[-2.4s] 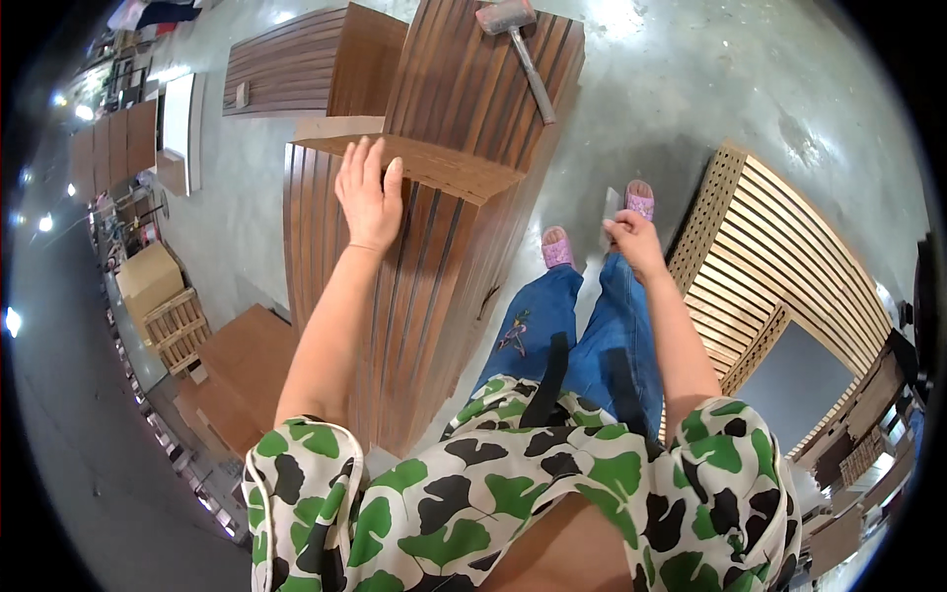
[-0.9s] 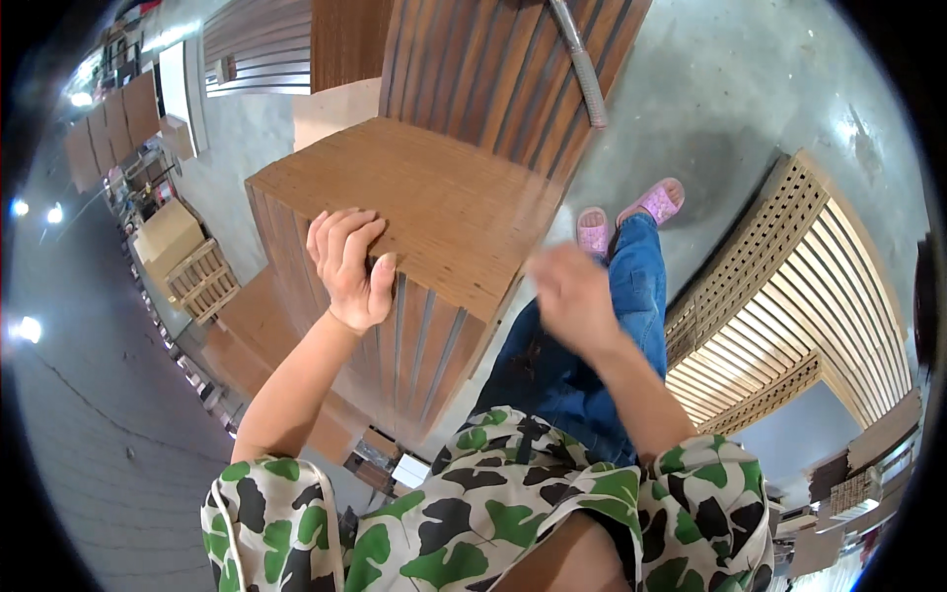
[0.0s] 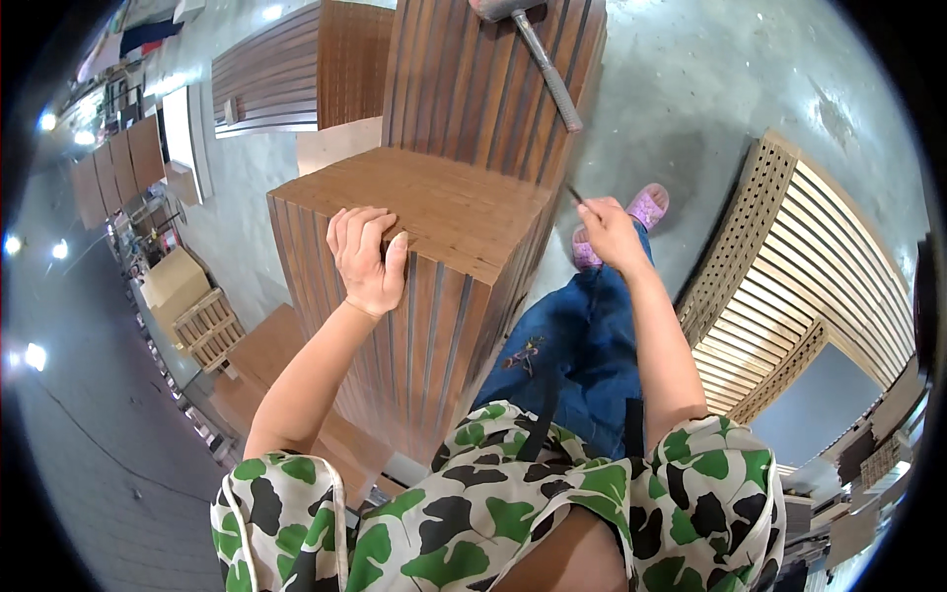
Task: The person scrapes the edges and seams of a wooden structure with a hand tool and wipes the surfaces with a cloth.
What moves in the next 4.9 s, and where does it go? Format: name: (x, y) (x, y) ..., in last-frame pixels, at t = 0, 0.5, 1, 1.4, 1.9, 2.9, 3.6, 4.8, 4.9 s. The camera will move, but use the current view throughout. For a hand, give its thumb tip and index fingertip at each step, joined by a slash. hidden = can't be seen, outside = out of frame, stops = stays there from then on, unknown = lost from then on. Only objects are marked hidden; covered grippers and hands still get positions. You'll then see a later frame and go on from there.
small flat metal scraper blade: (576, 197) (551, 189) (562, 195) (477, 323) (506, 272) (547, 202) (487, 313) (559, 212) (563, 206)
right hand: (577, 211)/(576, 204) (560, 200)/(560, 195) (563, 214)/(566, 212) (512, 300)/(512, 296) (508, 340)/(498, 336) (559, 217)/(558, 215) (499, 331)/(493, 317) (537, 235)/(539, 226) (562, 216)/(566, 210)

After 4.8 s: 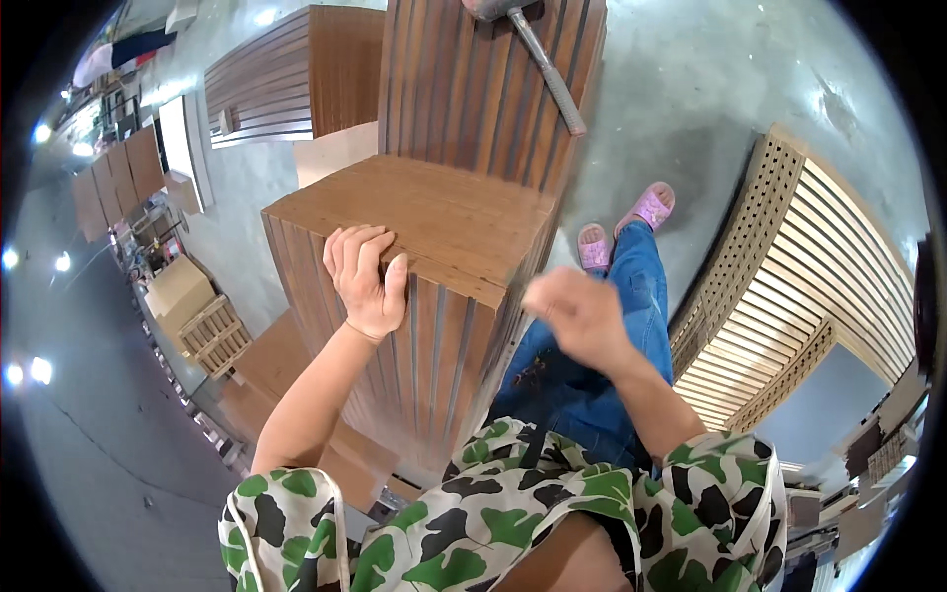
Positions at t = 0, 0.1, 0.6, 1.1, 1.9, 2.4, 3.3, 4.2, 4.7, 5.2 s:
small flat metal scraper blade: (575, 218) (579, 211) (492, 318) (477, 331) (587, 189) (559, 236) (581, 200) hidden hidden (563, 203)
left hand: (402, 257)/(390, 236) (410, 253)/(399, 230) (406, 252)/(392, 235) (409, 249)/(395, 234) (423, 248)/(406, 227) (408, 255)/(395, 234) (422, 247)/(408, 227) (413, 249)/(397, 231) (405, 252)/(389, 235) (420, 245)/(406, 228)
right hand: (553, 243)/(555, 233) (579, 222)/(583, 215) (509, 337)/(497, 331) (517, 325)/(516, 316) (593, 205)/(595, 197) (563, 257)/(562, 247) (583, 204)/(585, 199) (533, 319)/(522, 305) (521, 285)/(516, 280) (574, 216)/(572, 215)

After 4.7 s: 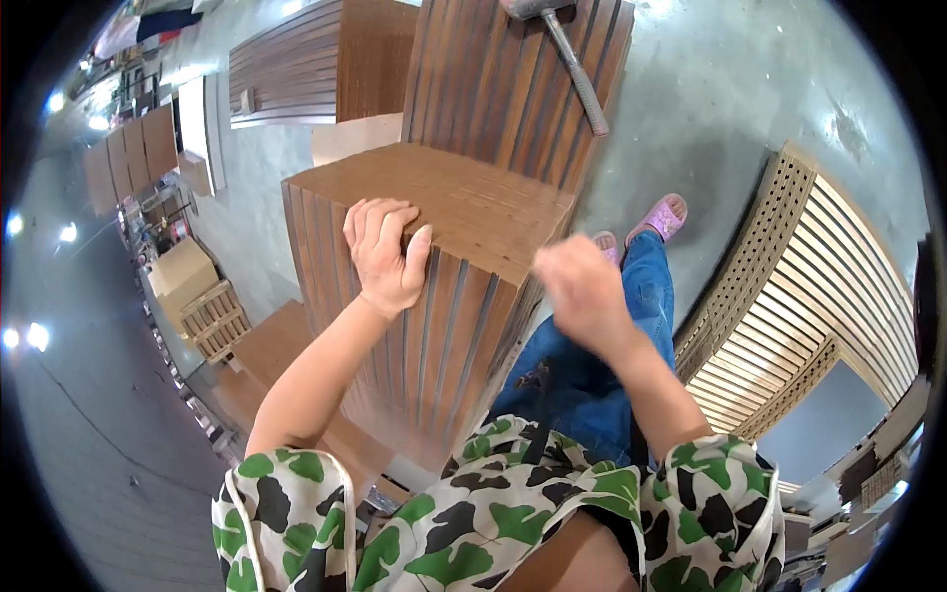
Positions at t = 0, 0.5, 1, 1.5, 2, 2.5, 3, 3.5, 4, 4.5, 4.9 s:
small flat metal scraper blade: hidden (584, 201) (594, 188) (602, 195) (591, 204) (480, 384) (547, 269) (583, 201) (586, 204) (573, 225) (612, 186)
left hand: (428, 229)/(414, 211) (444, 222)/(431, 205) (441, 225)/(430, 206) (443, 222)/(429, 204) (436, 221)/(423, 206) (435, 227)/(419, 210) (425, 230)/(415, 212) (441, 227)/(429, 207) (448, 225)/(434, 204) (440, 222)/(428, 205) (439, 219)/(428, 204)
right hand: (542, 272)/(536, 266) (594, 214)/(591, 213) (601, 202)/(602, 197) (608, 207)/(609, 205) (593, 226)/(597, 216) (535, 326)/(527, 326) (560, 262)/(562, 257) (593, 218)/(593, 213) (591, 218)/(593, 218) (579, 244)/(577, 238) (617, 199)/(619, 194)

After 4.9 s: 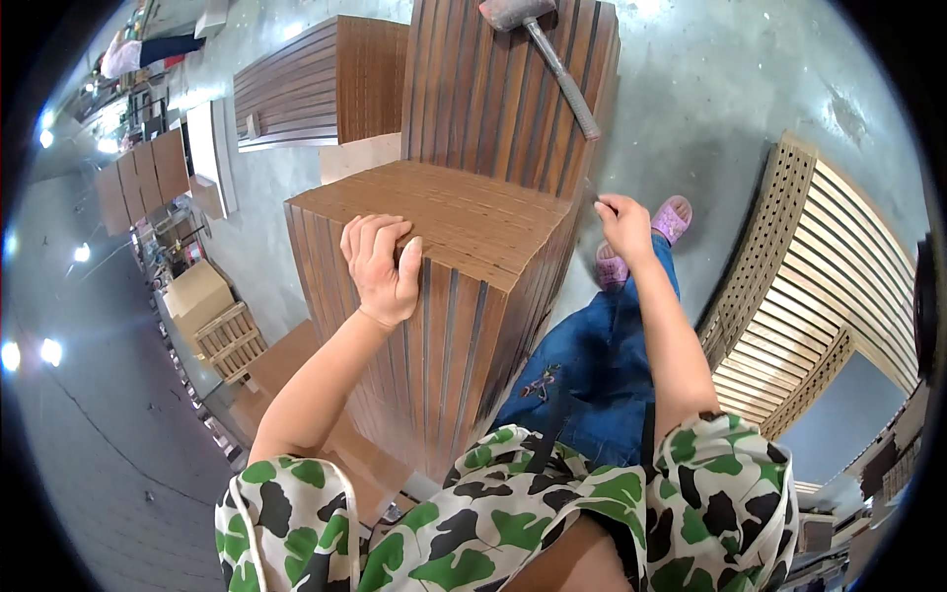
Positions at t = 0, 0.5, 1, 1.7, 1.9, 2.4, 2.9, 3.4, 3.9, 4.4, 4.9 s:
small flat metal scraper blade: (592, 191) (475, 350) (497, 306) (527, 245) (576, 204) (561, 215) (590, 191) (583, 188) (538, 231) (514, 249) hidden
right hand: (599, 203)/(600, 198) (515, 335)/(508, 332) (533, 296)/(530, 291) (545, 265)/(543, 258) (582, 218)/(584, 212) (566, 221)/(570, 215) (601, 202)/(600, 198) (593, 198)/(592, 194) (547, 252)/(548, 237) (534, 280)/(527, 262) (522, 311)/(521, 305)

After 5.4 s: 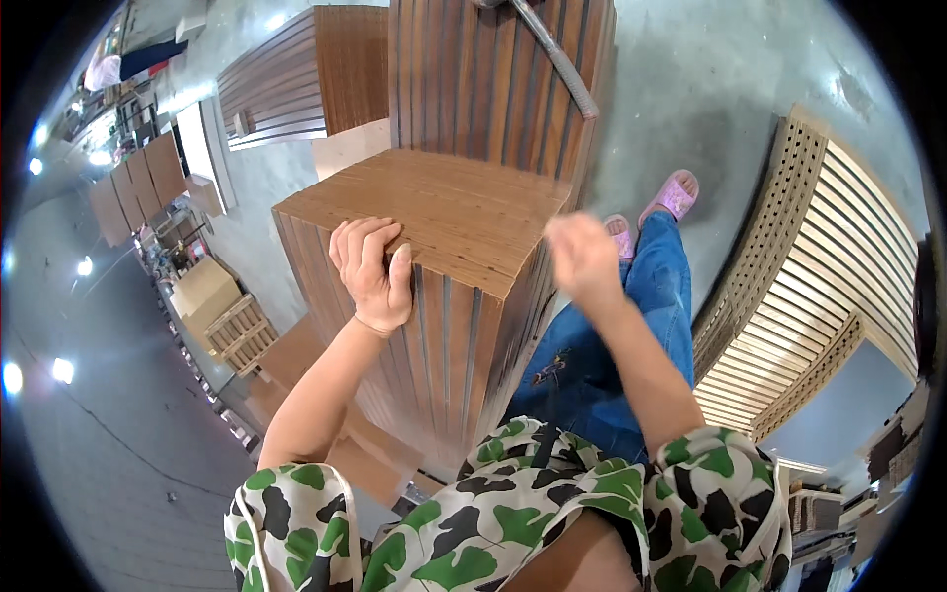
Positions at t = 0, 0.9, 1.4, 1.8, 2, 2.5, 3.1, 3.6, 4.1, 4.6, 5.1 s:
small flat metal scraper blade: hidden (543, 192) (552, 194) (560, 195) (563, 196) (561, 188) (572, 188) (580, 189) (570, 185) (562, 205) (598, 180)
left hand: (408, 246)/(396, 228) (406, 245)/(393, 226) (400, 247)/(386, 229) (397, 245)/(391, 227) (400, 243)/(390, 226) (408, 244)/(399, 224) (408, 250)/(396, 228) (415, 246)/(404, 225) (422, 237)/(407, 221) (423, 233)/(409, 218) (414, 241)/(402, 222)
right hand: (551, 237)/(550, 231) (566, 214)/(559, 207) (521, 325)/(513, 315) (518, 310)/(515, 306) (567, 228)/(567, 221) (574, 200)/(571, 198) (574, 219)/(575, 215) (585, 197)/(585, 194) (579, 200)/(577, 200) (573, 213)/(572, 207) (593, 193)/(595, 188)

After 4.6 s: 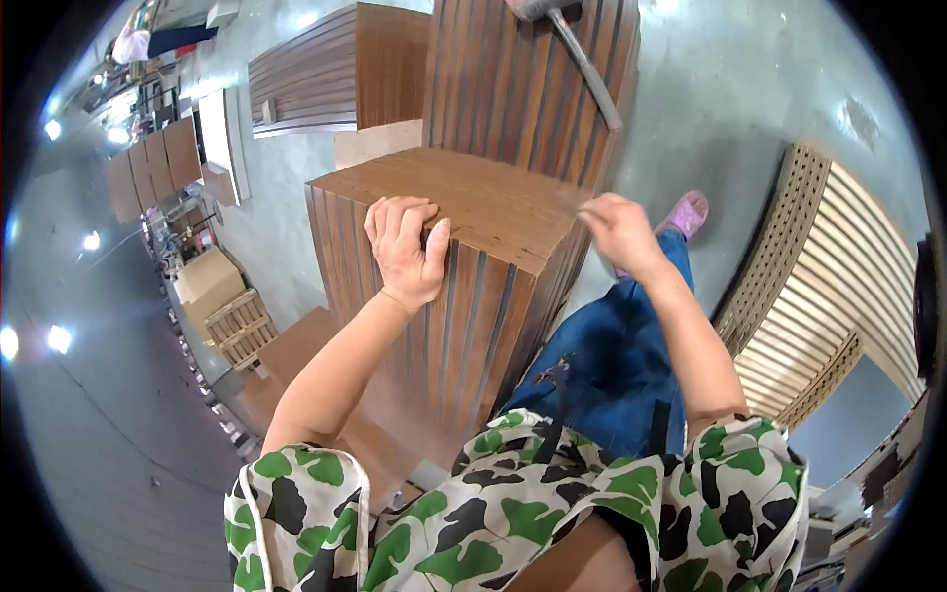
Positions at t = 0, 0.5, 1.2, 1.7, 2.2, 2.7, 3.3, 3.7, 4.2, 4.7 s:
small flat metal scraper blade: (571, 209) (602, 193) (589, 192) (581, 192) (580, 194) (593, 193) (584, 187) (526, 244) hidden hidden
left hand: (444, 227)/(431, 213) (435, 233)/(424, 216) (425, 242)/(414, 225) (438, 237)/(428, 218) (440, 235)/(428, 216) (434, 230)/(427, 213) (435, 234)/(424, 216) (420, 245)/(408, 226) (422, 240)/(414, 222) (427, 238)/(416, 223)
right hand: (581, 216)/(580, 211) (597, 204)/(599, 200) (548, 276)/(547, 275) (590, 198)/(590, 196) (593, 212)/(595, 214) (597, 206)/(599, 208) (595, 198)/(595, 195) (552, 270)/(539, 262) (522, 355)/(516, 349) (523, 336)/(518, 331)

